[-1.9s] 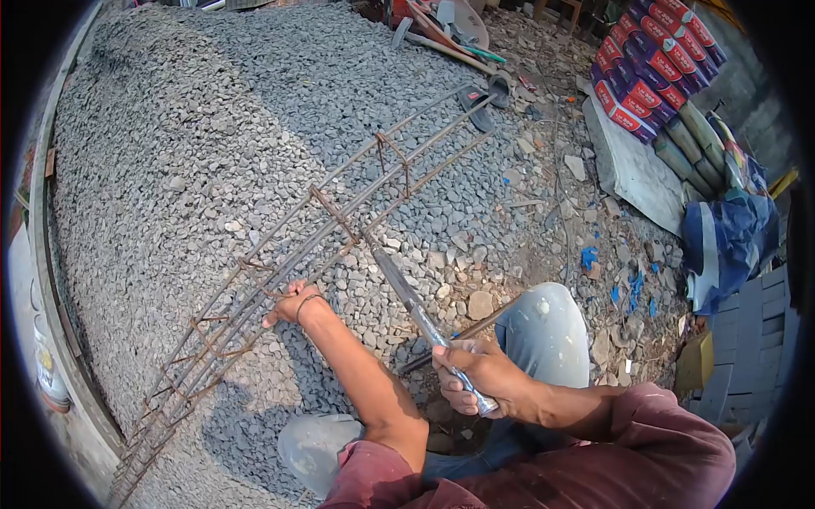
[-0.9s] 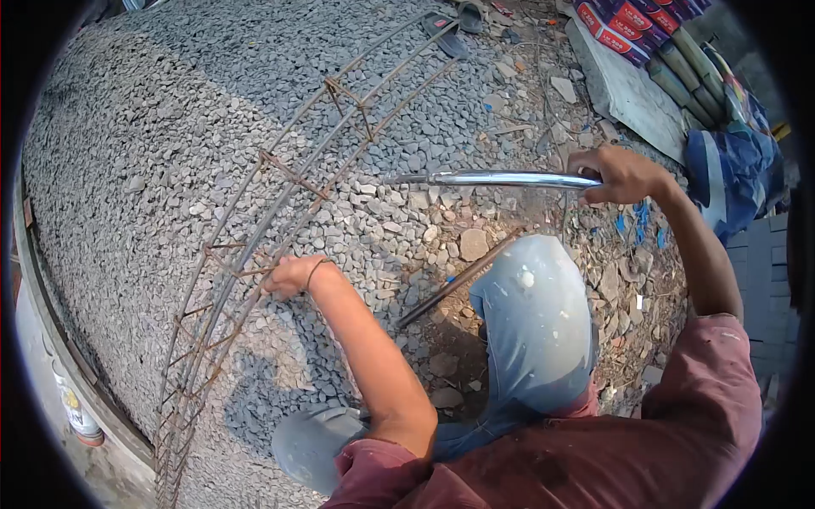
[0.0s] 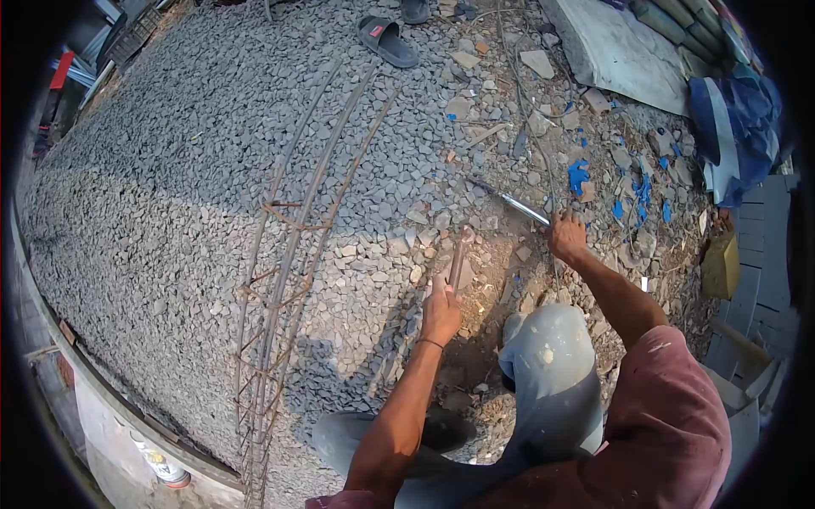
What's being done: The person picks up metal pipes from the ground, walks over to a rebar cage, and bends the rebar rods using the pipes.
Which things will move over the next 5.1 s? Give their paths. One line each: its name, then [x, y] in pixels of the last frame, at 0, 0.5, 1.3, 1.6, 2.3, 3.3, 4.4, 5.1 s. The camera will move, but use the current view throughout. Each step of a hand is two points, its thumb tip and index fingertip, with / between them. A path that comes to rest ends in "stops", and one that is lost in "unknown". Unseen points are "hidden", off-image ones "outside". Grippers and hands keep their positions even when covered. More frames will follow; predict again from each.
shiny chrome pipe: [520, 207] [610, 312] hidden outside outside [302, 73] [296, 55] [306, 45]
rusty brown bending pipe: [452, 286] [347, 426] hidden outside [458, 68] [446, 150] [456, 135] [455, 100]
left hand: [451, 284]/[445, 275] [358, 310]/[370, 258] outside outside outside [335, 59]/[339, 75] [319, 48]/[310, 59] [329, 39]/[325, 48]
right hand: [544, 226]/[556, 216] [597, 305]/[594, 316] unknown

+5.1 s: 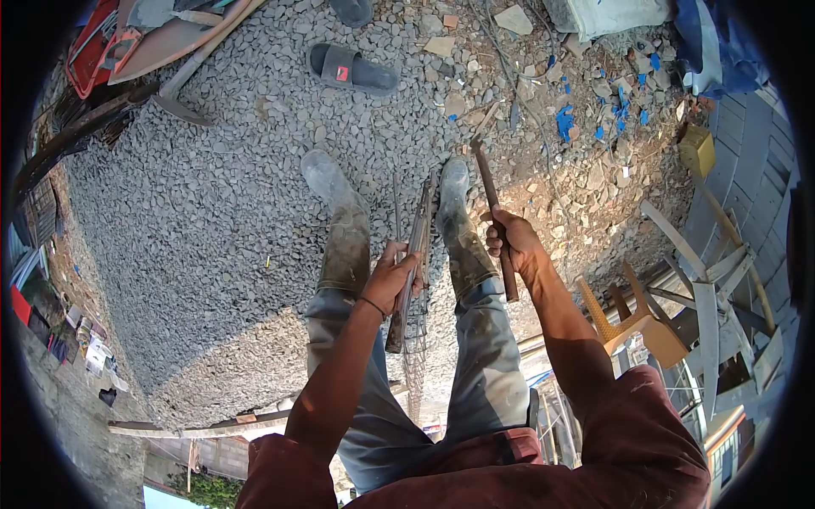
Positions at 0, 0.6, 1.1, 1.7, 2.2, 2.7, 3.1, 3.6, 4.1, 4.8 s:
shiny chrome pipe: [409, 265] [403, 257] [404, 257] [407, 261] [397, 233] [378, 243] [395, 254] [402, 264] [424, 268] [484, 244]
rusty brown bending pipe: [497, 219] [503, 83] [467, 78] [447, 101] [469, 118] [416, 254] [417, 264] [422, 262] [419, 245] [417, 254]
left hand: [418, 251]/[413, 249] [408, 252]/[409, 244] [411, 255]/[409, 249] [415, 257]/[413, 250] [411, 243]/[408, 250] [389, 249]/[393, 250] [404, 265]/[407, 260] [409, 275]/[415, 269] [428, 306]/[432, 291] [430, 275]/[432, 256]
right hand: [497, 201]/[486, 214] [488, 72]/[488, 86] [456, 63]/[456, 79] [432, 95]/[437, 110] [456, 98]/[458, 118] [411, 231]/[407, 245] [414, 242]/[409, 254] [424, 245]/[413, 255] [437, 246]/[426, 262] [522, 178]/[518, 180]

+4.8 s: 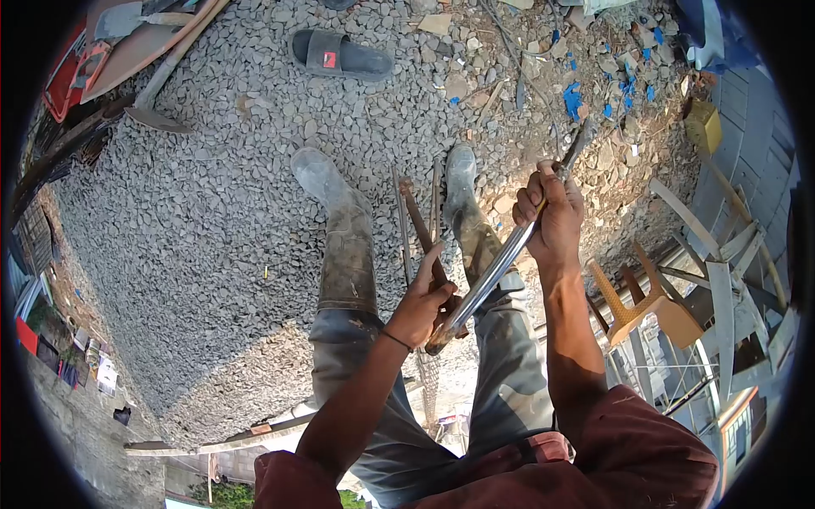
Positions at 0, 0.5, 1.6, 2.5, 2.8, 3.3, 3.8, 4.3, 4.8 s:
shiny chrome pipe: [513, 246] [600, 270] [526, 191] [452, 74] [454, 73] [452, 73] [452, 78] [459, 83] [453, 75]
left hand: [448, 281]/[448, 258] [435, 286]/[437, 294] [438, 281]/[441, 297] stops
right hand: [553, 165]/[549, 168] [631, 191]/[618, 180] [544, 96]/[531, 112] [444, 0]/[451, 18] outside/[452, 15] [448, 1]/[454, 18] [445, 12]/[453, 28] [452, 22]/[455, 39] [450, 1]/[444, 17]

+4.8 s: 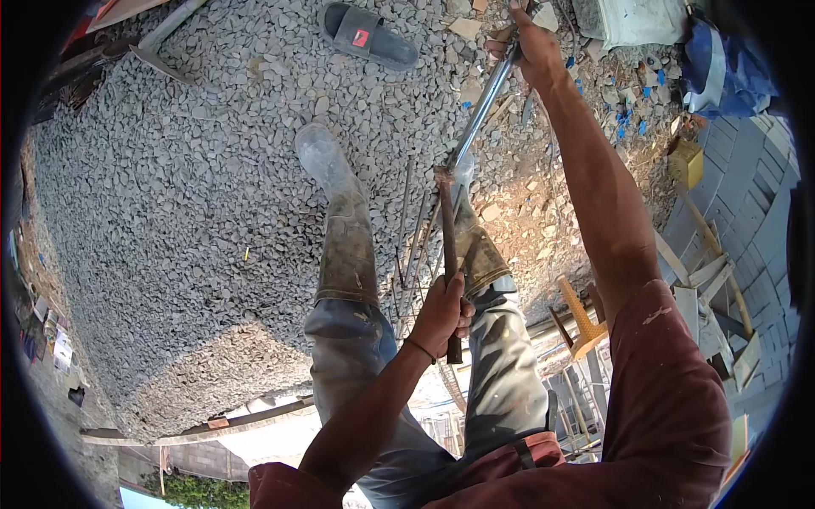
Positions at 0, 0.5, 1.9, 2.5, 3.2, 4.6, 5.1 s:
shiny chrome pipe: [498, 79] [497, 78] [495, 80] [490, 81] [491, 74] [490, 86] [511, 156]
rusty brown bending pipe: [451, 265] [451, 268] [444, 267] [468, 247] [469, 236] [454, 239] [465, 253]
long rebar cage: [410, 282] [410, 282] [410, 282] [410, 282] [410, 282] [363, 388] [367, 413]
left hand: [461, 271]/[460, 287] [461, 269]/[461, 283] [454, 271]/[452, 286] [475, 227]/[487, 243] [463, 217]/[478, 234] [472, 220]/[463, 237] [480, 236]/[468, 253]
right hand: [515, 12]/[504, 23] [509, 13]/[504, 18] [509, 11]/[502, 19] [512, 3]/[500, 16] outside/[518, 9] outside [581, 50]/[573, 84]

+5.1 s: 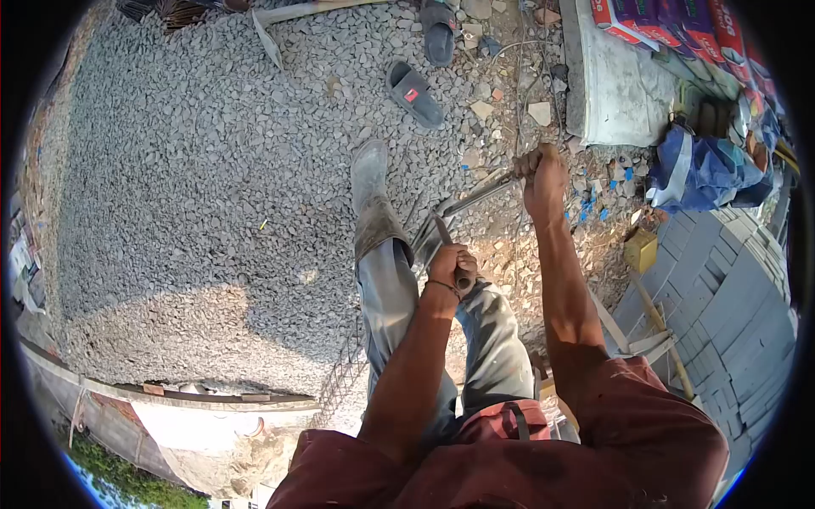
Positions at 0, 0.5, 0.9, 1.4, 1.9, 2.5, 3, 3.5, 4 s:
shiny chrome pipe: [494, 187] [481, 158] [470, 155] [457, 153] [441, 165] [422, 208] [443, 236] [431, 240] [440, 252]
rusty brown bending pipe: [451, 249] [449, 232] [420, 210] [430, 212] [423, 216] [411, 230] [419, 242] [414, 235] [419, 233]
long rebar cage: [348, 363] [312, 312] [307, 275] [337, 227] [322, 238] [280, 285] [273, 304] [273, 313] [378, 265]
left hand: [463, 241]/[453, 249] [464, 221]/[458, 232] [423, 204]/[426, 211] [442, 218]/[443, 222] [441, 223]/[442, 227] [426, 231]/[423, 236] [434, 241]/[429, 248] [430, 233]/[423, 242] [431, 229]/[424, 236]
right hand: [541, 140]/[532, 156] [510, 131]/[527, 142] [492, 145]/[509, 163] [486, 153]/[496, 157] [465, 175]/[471, 178] [433, 237]/[436, 243] [455, 269]/[461, 276] [437, 279]/[444, 291] [434, 279]/[442, 292]

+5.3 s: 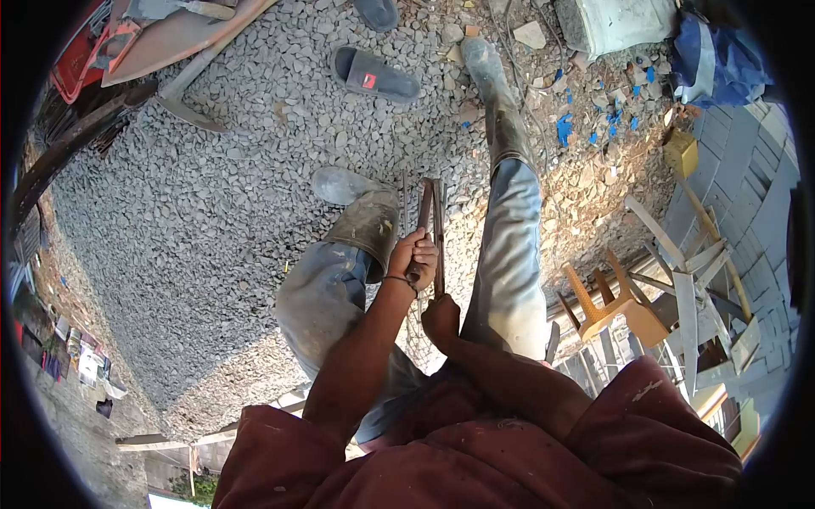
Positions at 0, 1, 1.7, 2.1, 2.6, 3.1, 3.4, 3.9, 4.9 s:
shiny chrome pipe: [439, 261] [533, 106] [483, 131] [471, 131] [458, 126] [437, 134] [421, 128] stops
rusty brown bending pipe: [422, 229] [445, 238] [418, 250] [416, 250] [417, 260] [415, 259] [417, 260] [418, 260] [427, 239]
long rebar cage: [414, 324] [371, 332] [371, 332] [371, 332] [371, 332] [371, 332] [371, 332] [365, 326] [360, 317]
left hand: [421, 223]/[424, 231] [462, 243]/[467, 255] [416, 257]/[433, 260] [417, 255]/[433, 260] [417, 260]/[433, 265] [419, 260]/[431, 274] [421, 262]/[431, 273] [423, 263]/[434, 269] [430, 236]/[444, 244]
right hand: [431, 299]/[438, 302] [536, 136]/[541, 146] [514, 172]/[528, 177] [521, 145]/[524, 134] [486, 107]/[508, 100] [452, 101]/[476, 88] [428, 90]/[447, 75] [411, 94]/[431, 78] [419, 95]/[440, 68]

